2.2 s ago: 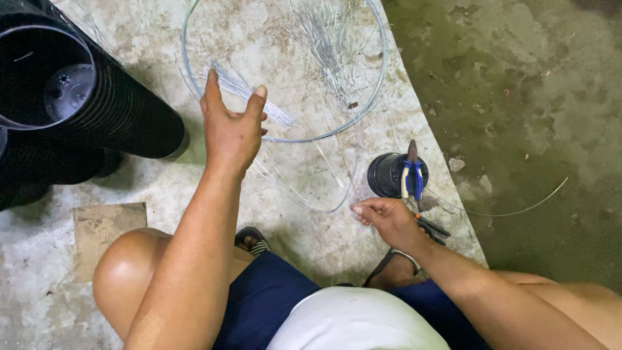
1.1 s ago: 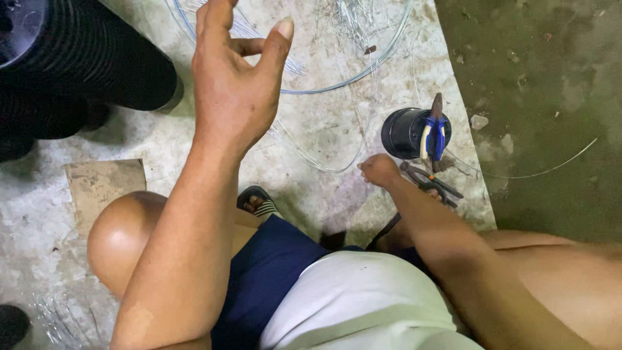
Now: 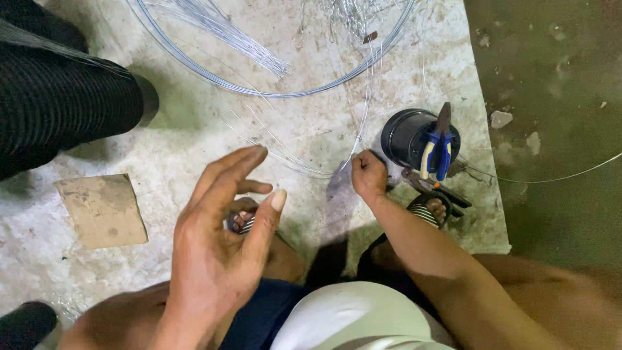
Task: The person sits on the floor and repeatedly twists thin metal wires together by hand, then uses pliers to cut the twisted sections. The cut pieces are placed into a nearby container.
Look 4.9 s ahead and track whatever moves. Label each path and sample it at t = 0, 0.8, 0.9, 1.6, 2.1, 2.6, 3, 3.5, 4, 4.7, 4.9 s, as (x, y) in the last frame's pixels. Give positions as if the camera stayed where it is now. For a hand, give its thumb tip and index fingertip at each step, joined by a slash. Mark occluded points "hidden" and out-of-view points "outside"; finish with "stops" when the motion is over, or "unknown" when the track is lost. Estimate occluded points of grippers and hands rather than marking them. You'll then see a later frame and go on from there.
thin metal wire: (358, 156) (366, 152) (358, 181) (481, 218) (300, 248) (289, 222) (283, 219) (332, 231) (345, 243) (341, 244) (337, 235)
left hand: (278, 200)/(262, 153) (307, 205)/(290, 186) (272, 200)/(261, 176) (180, 209)/(170, 167) (218, 203)/(236, 166) (202, 180)/(222, 149) (224, 184)/(240, 154) (316, 234)/(327, 215) (338, 250)/(347, 233) (339, 247)/(349, 240) (330, 235)/(342, 229)
right hand: (354, 155)/(355, 161) (371, 140)/(367, 134) (367, 169)/(365, 158) (474, 207)/(467, 175) (385, 316)/(374, 286) (359, 269)/(350, 243) (336, 262)/(322, 243) (354, 246)/(361, 223) (360, 241)/(366, 232) (348, 251)/(353, 250) (348, 249)/(347, 227)

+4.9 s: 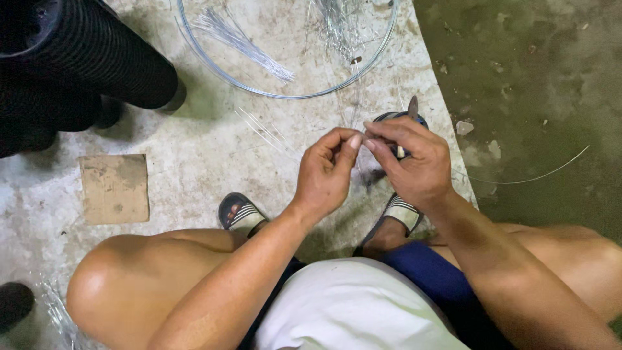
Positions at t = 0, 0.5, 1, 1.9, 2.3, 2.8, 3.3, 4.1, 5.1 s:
thin metal wire: (363, 136) (316, 161) (314, 154) (328, 168) (339, 174) (341, 179) (339, 179) (367, 169) (357, 176)
left hand: (358, 138)/(365, 140) (295, 102)/(306, 103) (270, 94)/(282, 92) (175, 113)/(189, 124) (176, 115)/(188, 132) (176, 135)/(189, 145) (180, 134)/(195, 143) (362, 172)/(354, 158) (357, 178)/(357, 177)
right hand: (372, 143)/(374, 120) (324, 186)/(324, 174) (343, 181)/(343, 183) (419, 195)/(432, 184) (427, 197)/(442, 188) (431, 196)/(443, 190) (428, 198)/(439, 193) (375, 171)/(375, 171) (365, 186)/(361, 183)

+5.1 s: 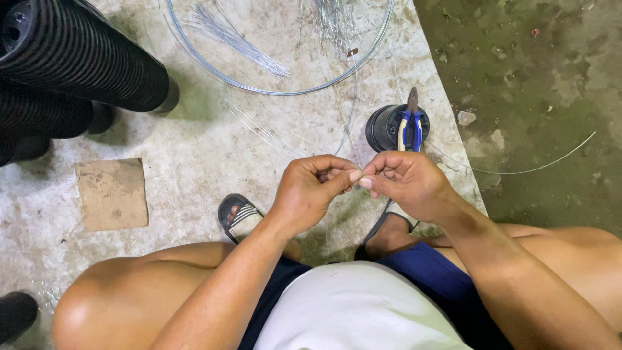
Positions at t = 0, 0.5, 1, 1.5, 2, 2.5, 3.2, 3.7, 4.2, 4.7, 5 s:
thin metal wire: (358, 173) (358, 171) (357, 171) (355, 165) (361, 175) (364, 180) (365, 180) (364, 185) (361, 184) (367, 183) (374, 187)
left hand: (357, 176)/(358, 174) (354, 174)/(354, 171) (355, 173)/(355, 173) (358, 182)/(351, 185) (357, 188)/(352, 188) (362, 189)/(355, 205) (361, 196)/(356, 195) (363, 193)/(353, 205) (356, 188)/(351, 180) (353, 193)/(358, 177) (358, 198)/(362, 183)
right hand: (366, 183)/(363, 180) (370, 178)/(366, 179) (367, 177)/(365, 177) (369, 184)/(370, 179) (379, 188)/(370, 188) (375, 204)/(375, 189) (379, 196)/(374, 200) (372, 200)/(373, 195) (367, 197)/(368, 188) (380, 188)/(382, 185) (388, 188)/(391, 187)

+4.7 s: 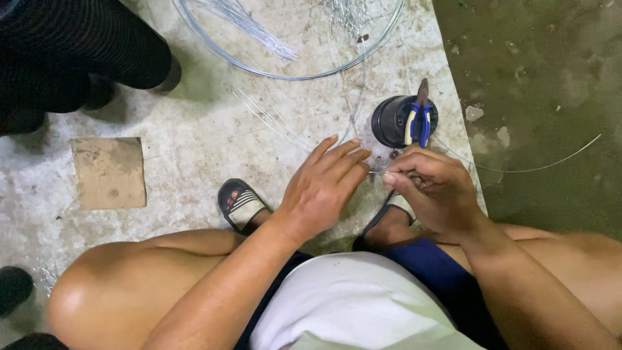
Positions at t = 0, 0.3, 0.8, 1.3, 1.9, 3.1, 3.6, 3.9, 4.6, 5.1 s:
thin metal wire: (374, 172) (381, 177) (415, 171) (528, 95) (338, 135) (252, 111) (301, 129) (357, 130) (367, 144) (341, 150)
thin metal wire: hidden hidden hidden hidden hidden (326, 150) (362, 131) (383, 137) (375, 144) (344, 152)
left hand: (359, 182)/(366, 166) (364, 188)/(369, 172) (361, 187)/(367, 179) (301, 143)/(300, 141) (323, 147)/(329, 124) (254, 96)/(266, 81) (308, 106)/(322, 90) (364, 131)/(374, 117) (371, 146)/(381, 137) (375, 148)/(378, 131)
right hand: (388, 178)/(390, 175) (396, 178)/(399, 178) (497, 151)/(491, 168) (598, 112)/(585, 126) (363, 115)/(355, 116) (338, 151)/(333, 149) (375, 140)/(369, 133) (395, 139)/(390, 128) (399, 135)/(395, 130) (411, 123)/(408, 122)

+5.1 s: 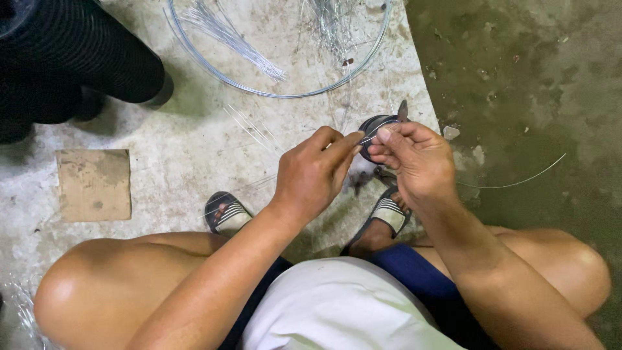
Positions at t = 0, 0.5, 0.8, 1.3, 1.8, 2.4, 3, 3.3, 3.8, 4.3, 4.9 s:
thin metal wire: (326, 156) (322, 158) (301, 165) (345, 136) (344, 138) (316, 166) (342, 160) stops
thin metal wire: (328, 157) (325, 159) (302, 168) (346, 137) (344, 139) (316, 167) (342, 161) stops
left hand: (356, 152)/(359, 136) (345, 155)/(354, 140) (348, 163)/(351, 149) (315, 149)/(322, 145) (319, 148)/(313, 149) (349, 161)/(351, 144) (345, 163)/(351, 149) stops
right hand: (388, 133)/(386, 132) (387, 134)/(386, 135) (377, 140)/(374, 143) (419, 122)/(414, 127) (415, 124)/(411, 129) (373, 144)/(371, 147) (365, 160)/(359, 157) (384, 152)/(369, 147) (375, 149)/(368, 151) (374, 150)/(370, 151) (370, 152)/(364, 153)

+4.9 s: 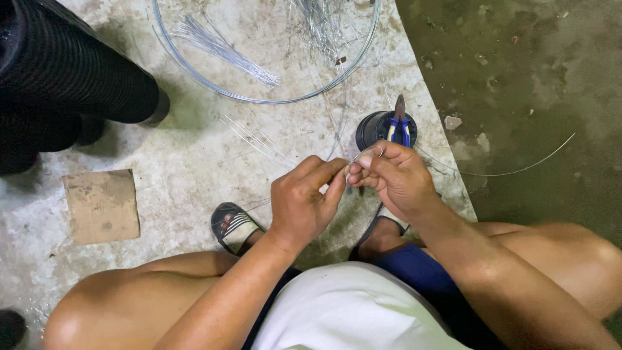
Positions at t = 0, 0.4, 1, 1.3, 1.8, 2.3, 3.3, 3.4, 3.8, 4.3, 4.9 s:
thin metal wire: (342, 169) (341, 166) (342, 167) (341, 166) (340, 174) (348, 188) (342, 175) (345, 179) (349, 188) (340, 172) (342, 177)
left hand: (344, 174)/(345, 163) (341, 170)/(341, 162) (342, 172)/(346, 167) (339, 166)/(342, 165) (338, 173)/(339, 166) (348, 196)/(352, 191) (340, 177)/(342, 170) (343, 183)/(345, 175) (345, 195)/(351, 191) (338, 175)/(340, 169) (340, 179)/(340, 174)
right hand: (370, 159)/(364, 160) (376, 158)/(365, 153) (370, 160)/(367, 156) (361, 169)/(363, 162) (351, 182)/(347, 176) (363, 178)/(357, 177) (354, 181)/(351, 175) (360, 178)/(358, 172) (365, 180)/(363, 184) (357, 178)/(352, 178) (351, 184)/(350, 177)

